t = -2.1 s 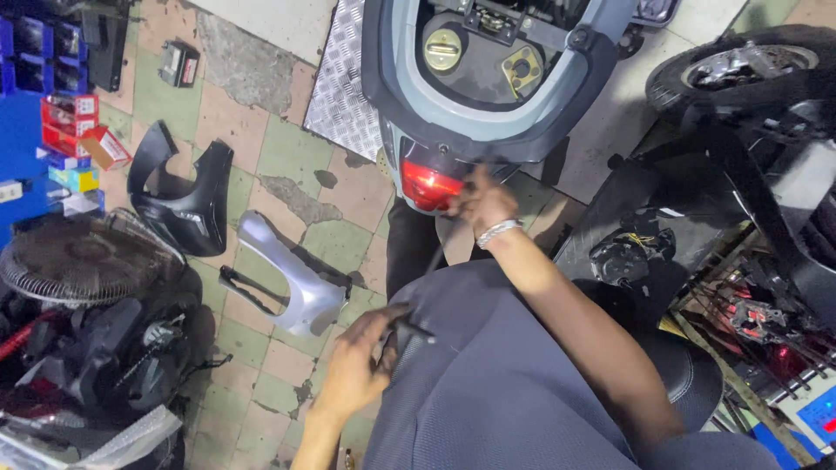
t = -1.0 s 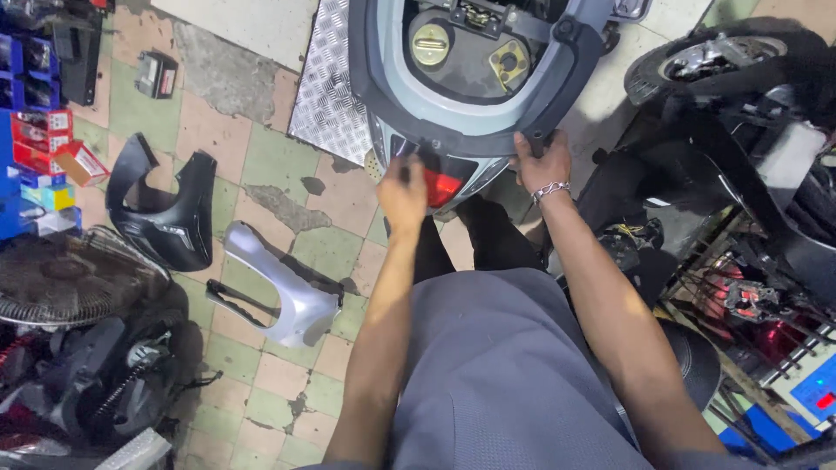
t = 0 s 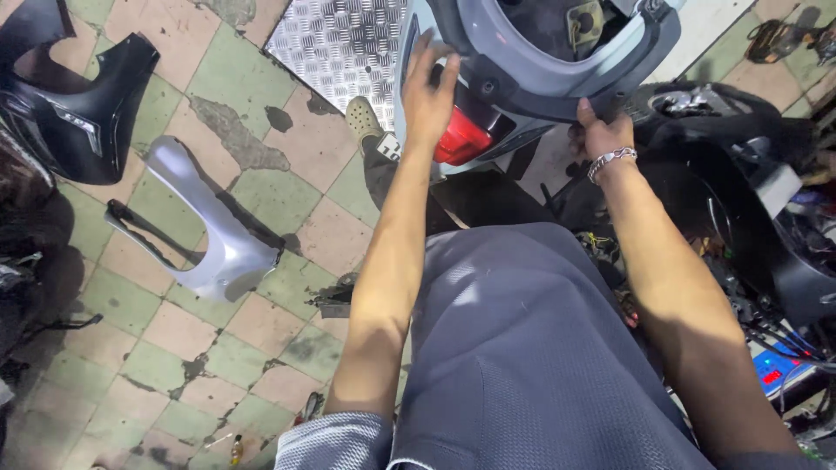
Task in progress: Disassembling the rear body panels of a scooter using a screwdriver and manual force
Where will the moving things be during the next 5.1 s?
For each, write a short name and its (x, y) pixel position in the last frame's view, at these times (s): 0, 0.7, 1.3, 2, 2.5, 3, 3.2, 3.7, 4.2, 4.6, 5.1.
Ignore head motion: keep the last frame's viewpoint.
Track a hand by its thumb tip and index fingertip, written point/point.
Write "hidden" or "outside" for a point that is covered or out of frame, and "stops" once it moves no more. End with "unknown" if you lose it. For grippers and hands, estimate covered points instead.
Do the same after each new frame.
black T-handle socket wrench: hidden (559, 184) (538, 175) (535, 179) (523, 188) (515, 192) (515, 193) (524, 187) (479, 216) (495, 222) (529, 198)
left hand: (457, 56)/(454, 46) outside outside outside outside outside outside outside (463, 111)/(455, 104) (469, 166)/(465, 158) (456, 129)/(454, 129)
right hand: (580, 97)/(583, 116) (572, 95)/(583, 104) (579, 94)/(575, 114) (576, 91)/(571, 113) (563, 102)/(565, 118) (561, 107)/(564, 122) (560, 106)/(564, 122) (567, 98)/(566, 121) (478, 123)/(476, 138) (499, 144)/(499, 147) (522, 100)/(530, 122)

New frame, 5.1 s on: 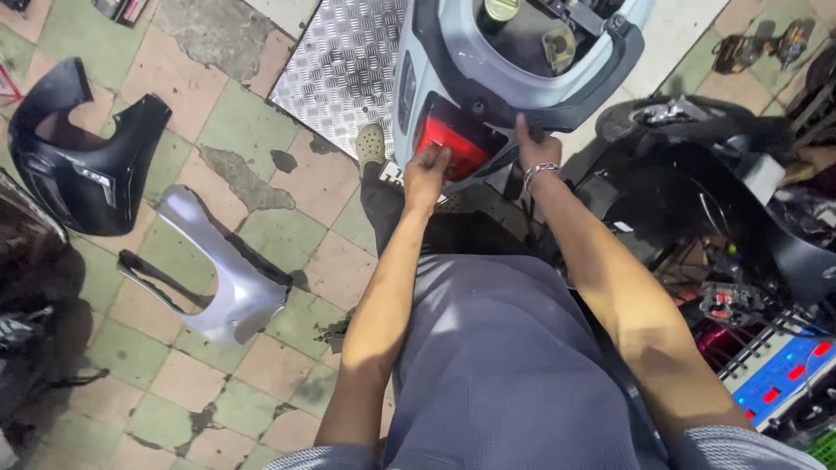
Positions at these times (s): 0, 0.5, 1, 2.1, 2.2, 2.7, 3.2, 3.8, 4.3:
black T-handle socket wrench: (530, 209) (530, 198) (526, 187) hidden hidden (534, 134) (535, 167) (536, 168) (530, 172)
left hand: (455, 149)/(453, 151) (467, 127)/(459, 116) (468, 122)/(462, 112) (484, 116)/(475, 117) (484, 115)/(475, 116) (486, 121)/(483, 117) (465, 111)/(455, 120) (463, 109)/(450, 119) (474, 113)/(457, 112)
right hand: (513, 119)/(523, 139) (524, 104)/(532, 122) (522, 108)/(527, 131) (522, 115)/(524, 135) (522, 114)/(525, 135) (517, 118)/(518, 143) (525, 146)/(520, 168) (529, 146)/(523, 166) (521, 158)/(512, 166)

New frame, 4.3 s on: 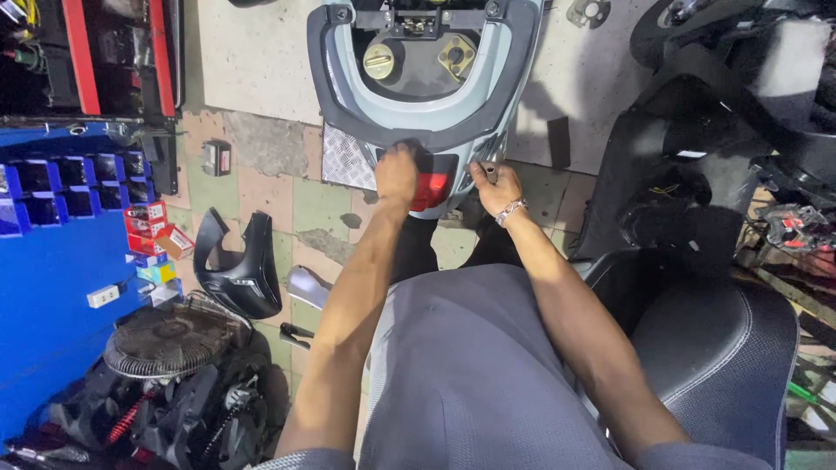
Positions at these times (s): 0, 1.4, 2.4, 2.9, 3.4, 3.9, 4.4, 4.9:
black T-handle socket wrench: (491, 174) (398, 263) (374, 245) (371, 239) (372, 237) (382, 240) (373, 232) (373, 232)
left hand: (413, 151)/(402, 156) (412, 167)/(407, 185) (410, 172)/(404, 188) (394, 200)/(380, 204) (398, 192)/(387, 205) (404, 191)/(394, 207) (402, 177)/(392, 193) (383, 156)/(386, 175)
right hand: (472, 167)/(475, 175) (379, 303)/(384, 307) (352, 287)/(358, 295) (334, 290)/(362, 303) (337, 299)/(368, 292) (361, 302)/(356, 314) (370, 278)/(333, 289) (376, 276)/(354, 304)

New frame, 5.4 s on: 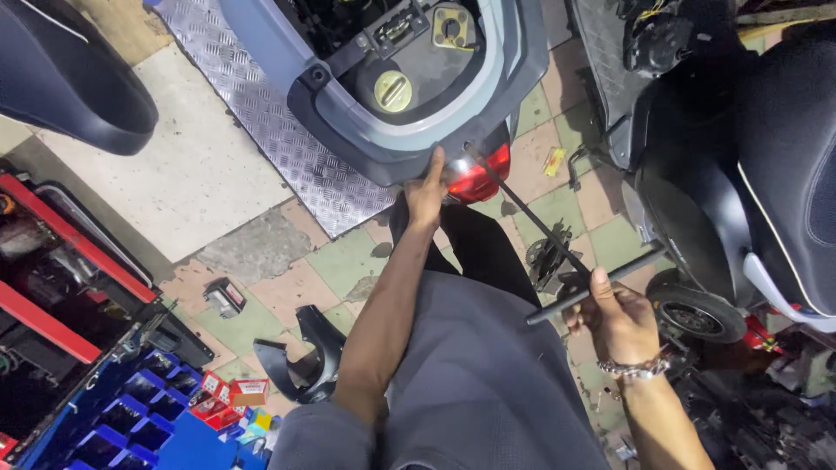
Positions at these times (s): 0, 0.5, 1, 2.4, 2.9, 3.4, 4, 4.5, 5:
black T-handle socket wrench: (538, 225) (538, 226) (535, 229) (534, 230) (543, 241) (548, 282) (322, 230) (228, 187) (227, 145)
left hand: (444, 148)/(449, 172) (443, 152)/(442, 155) (495, 189)/(513, 202) (514, 180)/(503, 193) (503, 188)/(504, 194) (403, 217)/(406, 216) (241, 31)/(253, 37) (258, 21)/(249, 27) (309, 84)/(303, 79)
right hand: (597, 272)/(577, 299) (601, 296)/(603, 262) (601, 275)/(582, 322) (561, 305)/(580, 275) (579, 304)/(594, 303) (620, 345)/(598, 347) (358, 294)/(350, 331) (245, 273)/(206, 296) (147, 182)/(179, 184)

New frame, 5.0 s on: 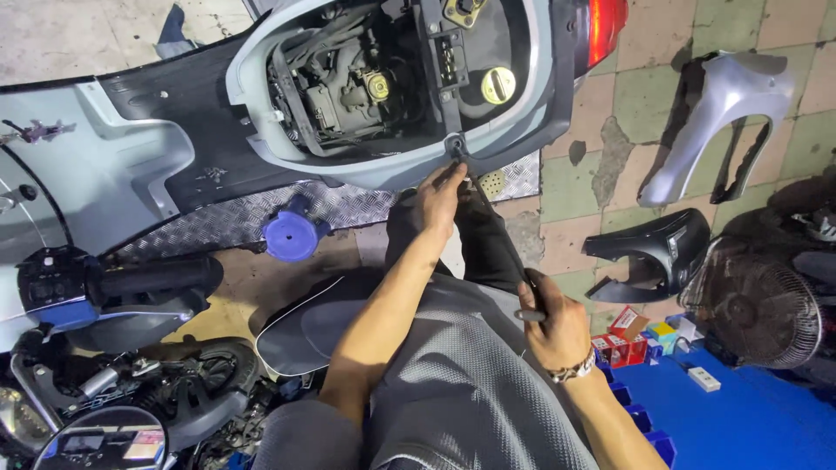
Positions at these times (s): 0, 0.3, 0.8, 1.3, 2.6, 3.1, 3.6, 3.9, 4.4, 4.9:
black T-handle socket wrench: (500, 235) (499, 222) (501, 208) (482, 189) (509, 153) (463, 184) (473, 177) (473, 175) (471, 180) (481, 171)
left hand: (469, 159)/(460, 161) (463, 155)/(456, 155) (474, 167)/(471, 169) (470, 168)/(470, 173) (519, 205)/(512, 192) (513, 232)/(486, 205) (503, 224)/(502, 212) (499, 228)/(496, 209) (494, 229)/(488, 234) (542, 204)/(512, 211)
right hand: (522, 289)/(525, 274) (519, 271)/(523, 256) (523, 279)/(523, 234) (498, 228)/(500, 218) (479, 158)/(465, 180) (419, 190)/(406, 197) (437, 176)/(432, 185) (439, 172)/(440, 183) (435, 173)/(432, 181) (437, 169)/(432, 177)

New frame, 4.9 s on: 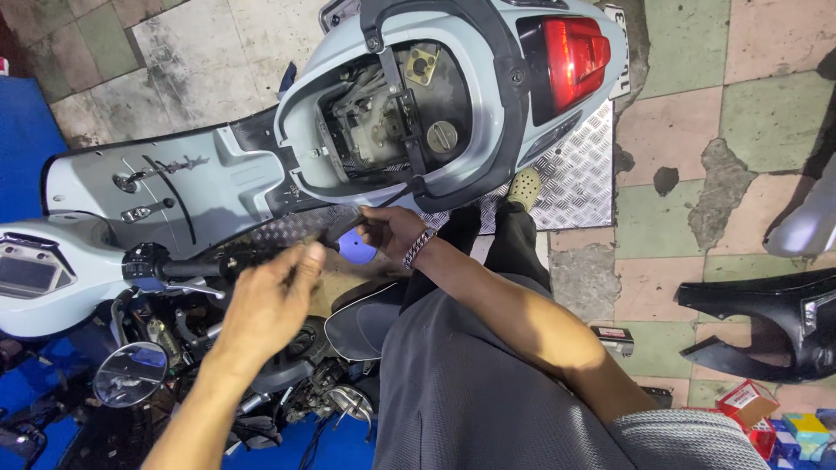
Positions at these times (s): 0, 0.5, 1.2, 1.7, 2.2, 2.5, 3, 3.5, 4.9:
black T-handle socket wrench: (359, 219) (351, 228) (340, 232) (347, 230) (348, 225) (346, 226) (346, 236) (346, 225) (373, 217)
left hand: (321, 258)/(329, 258) (313, 264)/(326, 251) (315, 272)/(291, 258) (328, 278)/(313, 252) (313, 272)/(312, 280) (316, 276)/(319, 240) (317, 269)/(330, 249) (328, 299)/(333, 312) (386, 255)/(369, 258)

